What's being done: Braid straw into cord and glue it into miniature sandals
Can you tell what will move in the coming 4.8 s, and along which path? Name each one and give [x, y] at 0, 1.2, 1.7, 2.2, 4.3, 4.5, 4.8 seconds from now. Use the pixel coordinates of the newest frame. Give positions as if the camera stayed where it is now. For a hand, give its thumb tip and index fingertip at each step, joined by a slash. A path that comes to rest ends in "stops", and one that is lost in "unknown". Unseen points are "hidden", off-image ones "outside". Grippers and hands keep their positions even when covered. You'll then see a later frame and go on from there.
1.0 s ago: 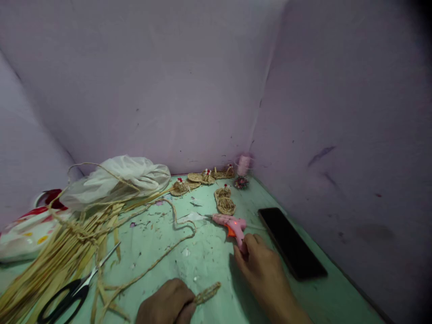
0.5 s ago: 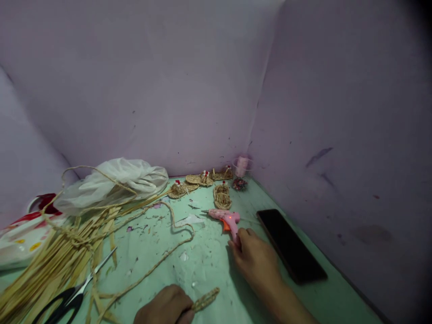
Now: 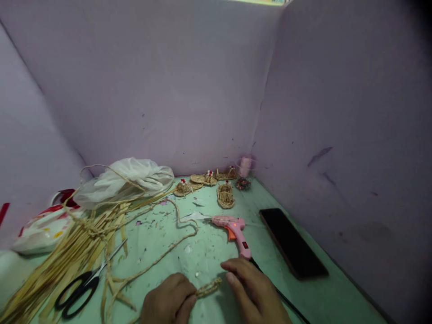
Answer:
braided straw cord with folded end: [207, 289] [205, 298] [206, 297] [206, 296] [208, 295] stops
right hand: [228, 273]/[219, 271] [219, 298]/[209, 291] unknown

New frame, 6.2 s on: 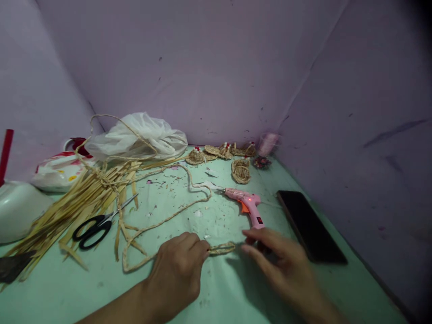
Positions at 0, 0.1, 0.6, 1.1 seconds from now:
pink hot glue gun: [248, 201] [248, 201] [247, 199] [241, 206]
braided straw cord with folded end: [220, 248] [218, 245] [213, 245] [202, 243]
left hand: [203, 252]/[210, 253] [201, 250]/[209, 251] [197, 246]/[204, 252] [195, 245]/[201, 251]
right hand: [248, 244]/[243, 235] [268, 225]/[264, 222] [247, 211]/[246, 213] [239, 227]/[232, 223]

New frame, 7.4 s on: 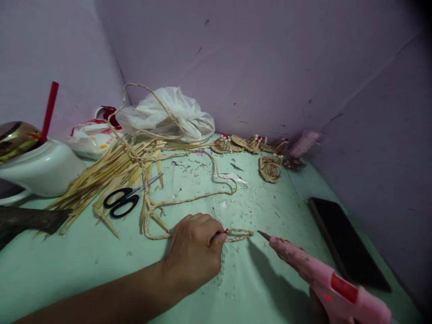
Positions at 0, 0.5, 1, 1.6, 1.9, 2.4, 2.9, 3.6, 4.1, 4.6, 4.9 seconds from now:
pink hot glue gun: hidden [283, 201] [250, 175] [246, 175] stops
left hand: [221, 233]/[223, 240] [219, 231]/[221, 238] [219, 231]/[221, 238] [219, 231]/[221, 236] [220, 232]/[221, 238] [220, 235]/[219, 242] [217, 235]/[222, 239] [218, 236]/[222, 242] [217, 231]/[225, 222] [211, 232]/[225, 230] [210, 233]/[224, 230]

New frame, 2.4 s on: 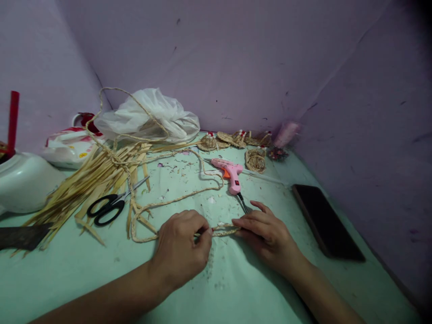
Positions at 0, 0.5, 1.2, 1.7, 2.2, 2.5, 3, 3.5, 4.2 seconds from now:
left hand: [207, 231]/[207, 238] [205, 230]/[209, 234] [205, 231]/[209, 237] [203, 227]/[211, 217] [198, 229]/[212, 225] [198, 229]/[212, 225] [198, 230]/[212, 226] [200, 229]/[214, 226] [201, 231]/[214, 230]
right hand: [238, 232]/[231, 224] [237, 232]/[231, 227] [235, 232]/[231, 226] [236, 234]/[229, 227] [235, 233]/[229, 228] [237, 232]/[232, 210] [244, 228]/[234, 212] [234, 233]/[228, 221] [237, 234]/[233, 235]

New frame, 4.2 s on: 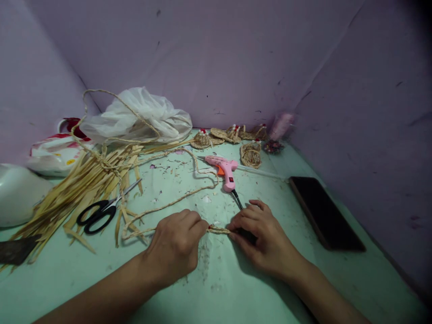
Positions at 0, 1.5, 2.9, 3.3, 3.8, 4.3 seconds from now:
left hand: [195, 232]/[209, 230] [211, 236]/[215, 238] [199, 238]/[214, 239] [197, 237]/[213, 236] [204, 238]/[215, 241] [205, 233]/[217, 232]
right hand: [232, 233]/[229, 234] [224, 236]/[218, 238] [237, 236]/[230, 238] [233, 237]/[226, 236] [228, 240]/[225, 240] [232, 234]/[230, 236]

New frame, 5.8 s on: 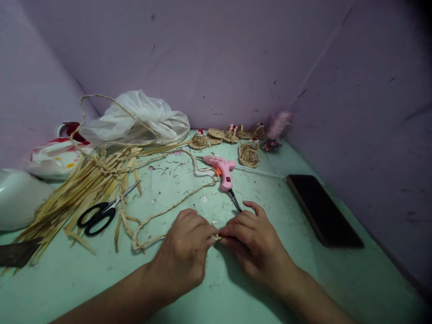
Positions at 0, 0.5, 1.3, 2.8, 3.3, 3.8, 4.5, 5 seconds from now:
braided straw cord with folded end: [216, 237] [211, 239] [212, 227] [217, 227] [219, 228] [220, 233] [216, 231] [216, 229]
left hand: [212, 237]/[222, 240] [215, 237]/[219, 245] [200, 224]/[198, 235] [198, 228]/[207, 227] [197, 227]/[205, 231] [199, 230]/[207, 236] [209, 231]/[214, 241] [207, 231]/[216, 228]
right hand: [225, 236]/[219, 238] [224, 238]/[218, 240] [232, 235]/[227, 226] [229, 232]/[229, 229] [235, 231]/[233, 232] [231, 241]/[228, 210] [226, 233]/[218, 230] [227, 234]/[221, 227]

